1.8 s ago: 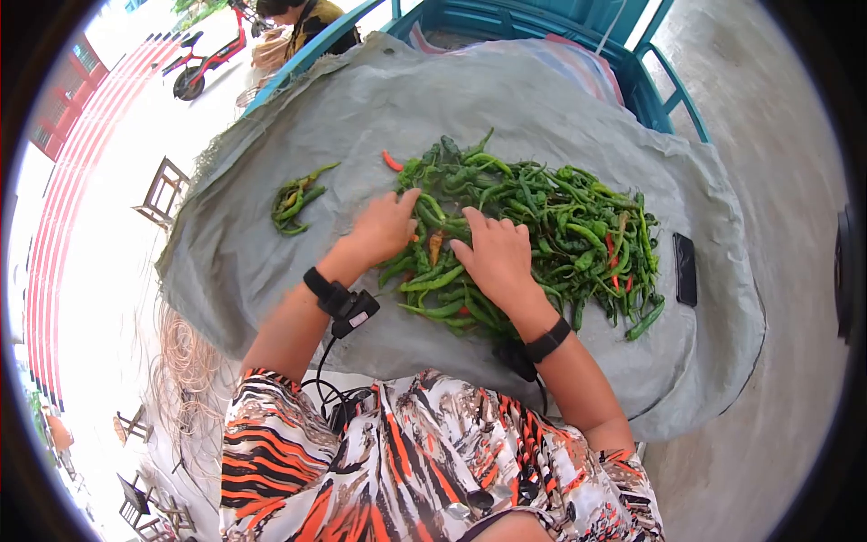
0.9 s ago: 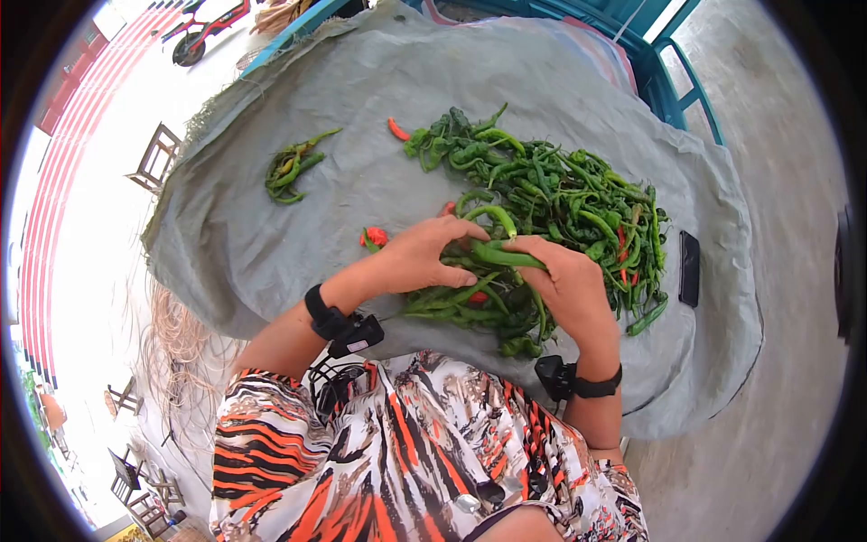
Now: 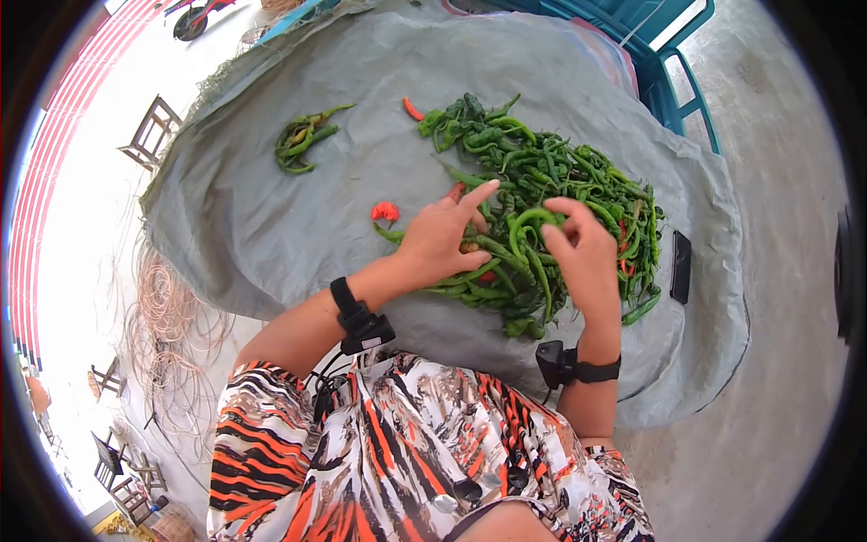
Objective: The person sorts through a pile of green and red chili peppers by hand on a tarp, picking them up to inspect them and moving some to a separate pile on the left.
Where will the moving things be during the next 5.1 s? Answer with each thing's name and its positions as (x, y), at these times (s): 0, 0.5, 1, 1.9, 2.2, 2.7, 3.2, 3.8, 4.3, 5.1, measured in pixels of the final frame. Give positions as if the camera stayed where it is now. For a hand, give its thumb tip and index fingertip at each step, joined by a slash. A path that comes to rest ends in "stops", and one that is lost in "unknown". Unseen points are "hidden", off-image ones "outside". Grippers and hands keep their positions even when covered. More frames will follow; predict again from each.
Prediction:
orange-brown chili pepper: hidden hidden hidden hidden hidden hidden hidden hidden (551, 187) (514, 133)
hooked green chili pepper: (527, 220) (515, 182) (515, 182) (515, 182) (515, 182) hidden hidden hidden hidden hidden
long green chili pepper: hidden hidden hidden (523, 244) (556, 199) (529, 182) (529, 182) hidden hidden hidden
left hand: (485, 254)/(497, 209) (498, 254)/(501, 223) (499, 258)/(504, 229) (481, 239)/(493, 215) (482, 239)/(493, 214) (474, 236)/(483, 206) (467, 232)/(476, 207) (488, 209)/(475, 167) (466, 197)/(465, 186) (440, 182)/(457, 184)
right hand: (544, 233)/(552, 207) (546, 249)/(540, 240) (536, 231)/(534, 206) (550, 262)/(546, 246) (585, 230)/(591, 209) (507, 230)/(505, 223) (497, 239)/(499, 218) (545, 223)/(557, 186) (587, 197)/(578, 180) (532, 211)/(532, 194)

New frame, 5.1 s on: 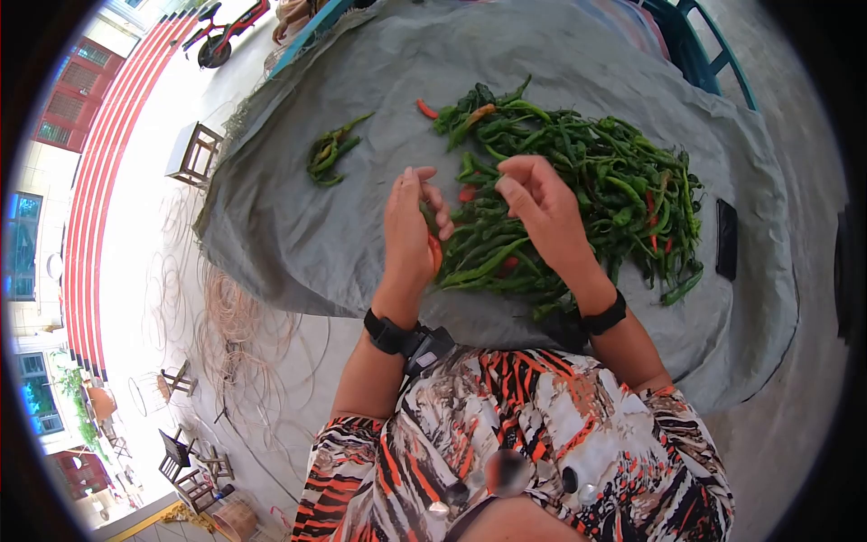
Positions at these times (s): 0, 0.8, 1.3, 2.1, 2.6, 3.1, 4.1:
small wrinkled red pepper: hidden hidden hidden (411, 210) (426, 174) (435, 169) (435, 169)
short red chili pepper: (435, 252) (512, 134) stops
curved green chili pepper: (428, 217) (442, 166) (446, 148) hidden hidden hidden hidden
left hand: (405, 172)/(431, 174) (402, 128)/(410, 113) (439, 230)/(444, 208) (403, 218)/(399, 192) (440, 215)/(432, 188) (447, 240)/(450, 224) (447, 246)/(438, 216)
right hand: (501, 185)/(505, 170) (501, 222)/(489, 196) (518, 191)/(512, 153) (516, 174)/(515, 147) (486, 250)/(479, 224) (518, 197)/(524, 186) (481, 230)/(479, 221)

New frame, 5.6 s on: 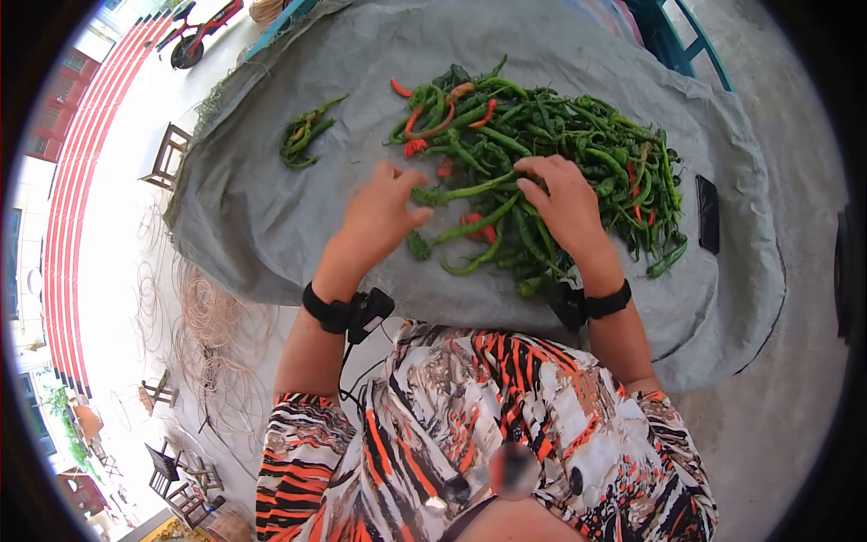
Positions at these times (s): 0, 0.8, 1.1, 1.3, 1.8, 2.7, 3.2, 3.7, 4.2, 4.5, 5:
long light green chili pepper: (481, 222) (474, 212) (486, 190) (487, 163) (471, 188) (471, 188) (471, 188) hidden hidden hidden hidden
slender green chili pepper: (477, 188) (413, 175) (390, 172) (390, 172) (390, 172) (390, 172) (390, 172) (390, 172) (390, 172) (390, 172) hidden
large green chili pepper: hidden hidden hidden hidden hidden hidden hidden (512, 249) (552, 186) (528, 187) (553, 179)
green chili pepper: hidden hidden hidden hidden hidden hidden (479, 252) (479, 252) (452, 217) (470, 157) hidden
left hand: (422, 216)/(420, 179) (435, 230)/(436, 219) (438, 193)/(450, 194) (434, 157)/(429, 139) (485, 231)/(488, 206) (483, 250)/(475, 240) (437, 162)/(429, 143) (455, 252)/(467, 240) (435, 222)/(434, 207) (478, 200)/(487, 158) (410, 180)/(404, 139)
right hand: (528, 187)/(527, 162) (522, 199)/(521, 180) (530, 223)/(527, 204) (532, 219)/(525, 195) (557, 194)/(559, 164) (576, 203)/(574, 190) (543, 206)/(549, 170) (550, 252)/(555, 230) (577, 212)/(578, 198) (545, 201)/(545, 187) (576, 198)/(561, 193)

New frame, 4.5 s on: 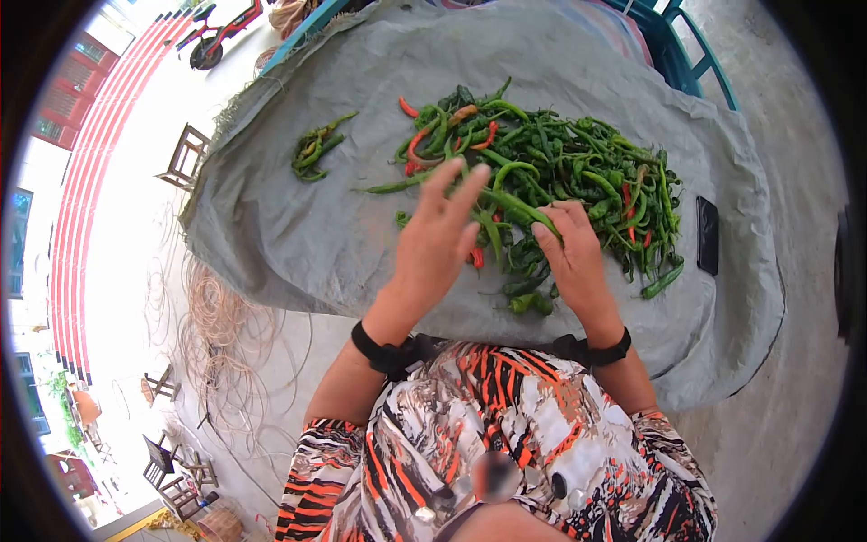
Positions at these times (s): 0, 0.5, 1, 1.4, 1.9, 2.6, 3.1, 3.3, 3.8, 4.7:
plump red chili pepper: (475, 255) (475, 255) (475, 255) (475, 255) (475, 255) (475, 255) (480, 244) (482, 239) (486, 228) (501, 263)
large green chili pepper: (523, 210) (548, 202) hidden hidden hidden hidden hidden hidden hidden hidden
left hand: (473, 222)/(481, 182) (410, 200)/(406, 160) (434, 205)/(436, 176) (467, 235)/(484, 210) (457, 205)/(460, 189) (488, 228)/(488, 199) (471, 257)/(483, 239) (459, 234)/(467, 219) (463, 240)/(467, 227) (489, 271)/(490, 255)
right hand: (538, 224)/(540, 210) (570, 222)/(556, 217) (522, 228)/(517, 213) (516, 170)/(523, 129) (512, 251)/(515, 215) (533, 190)/(540, 159) (510, 298)/(516, 255) (503, 285)/(505, 252) (547, 232)/(560, 217) (562, 208)/(565, 183)

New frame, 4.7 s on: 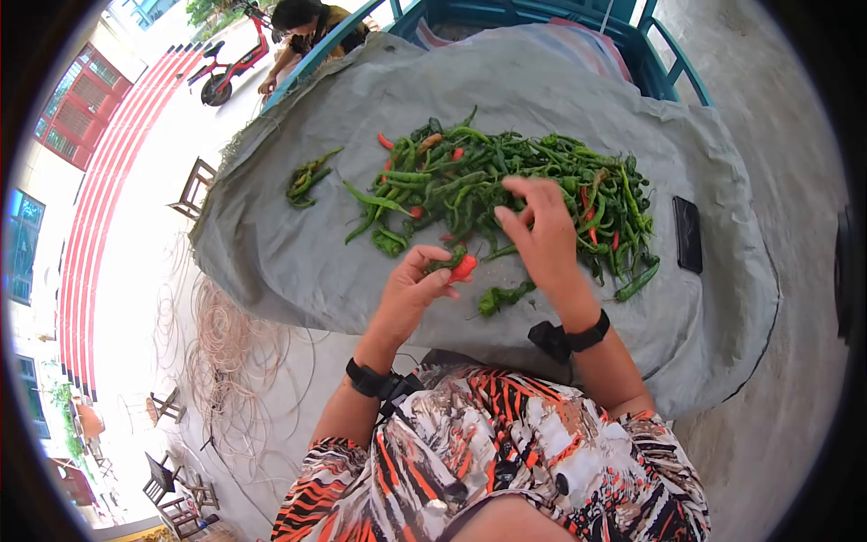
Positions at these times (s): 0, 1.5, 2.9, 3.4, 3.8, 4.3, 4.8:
plump red chili pepper: (463, 267) (458, 180) stops
stubby green pepper: (499, 298) (487, 257) (453, 223) hidden hidden hidden hidden
broad green chili pepper: (637, 280) (637, 280) (564, 220) (479, 221) (474, 214) stops
left hand: (448, 272)/(449, 258) (476, 270)/(480, 245) (427, 233)/(449, 210) (462, 228)/(471, 207) (510, 241)/(533, 220) (498, 265)/(496, 262) (453, 218)/(453, 201)
right hand: (505, 212)/(508, 190) (532, 280)/(535, 261) (571, 228)/(587, 189) (541, 251)/(539, 218) (526, 262)/(526, 245) (544, 238)/(542, 238) (548, 221)/(563, 185)

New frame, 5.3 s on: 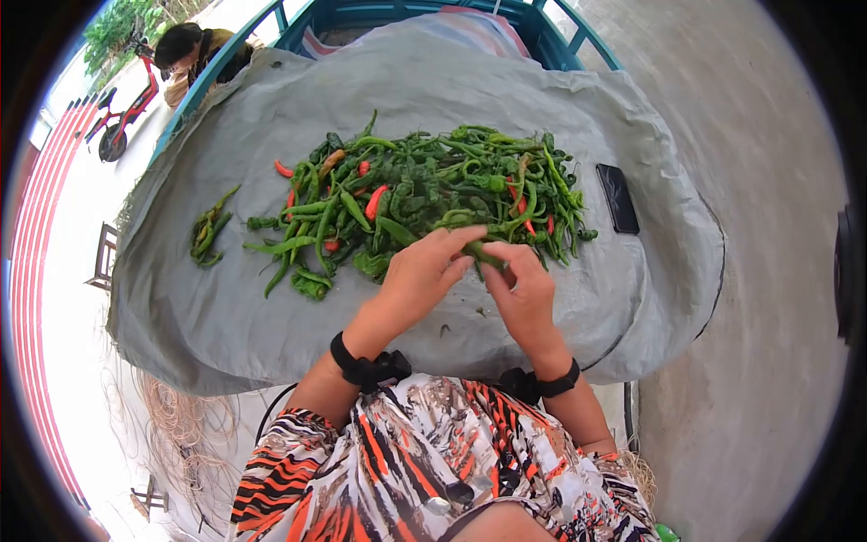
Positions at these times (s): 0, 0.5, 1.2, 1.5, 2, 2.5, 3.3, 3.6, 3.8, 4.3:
yellow-green chili pepper: hidden hidden hidden hidden (494, 234) (503, 264) (495, 245) (467, 237) (408, 177) (375, 221)
left hand: (464, 263)/(474, 230) (363, 224)/(360, 200) (404, 236)/(404, 198) (416, 231)/(415, 198) (473, 260)/(469, 244) (462, 250)/(458, 244) (470, 255)/(482, 222) (427, 239)/(433, 218) (373, 207)/(369, 178) (456, 277)/(458, 256)
right hand: (486, 268)/(489, 246) (505, 198)/(502, 178) (516, 226)/(521, 203) (512, 188)/(525, 158) (494, 263)/(490, 224) (494, 282)/(498, 249) (500, 254)/(504, 229) (489, 262)/(493, 237) (510, 250)/(512, 233) (501, 241)/(499, 216)

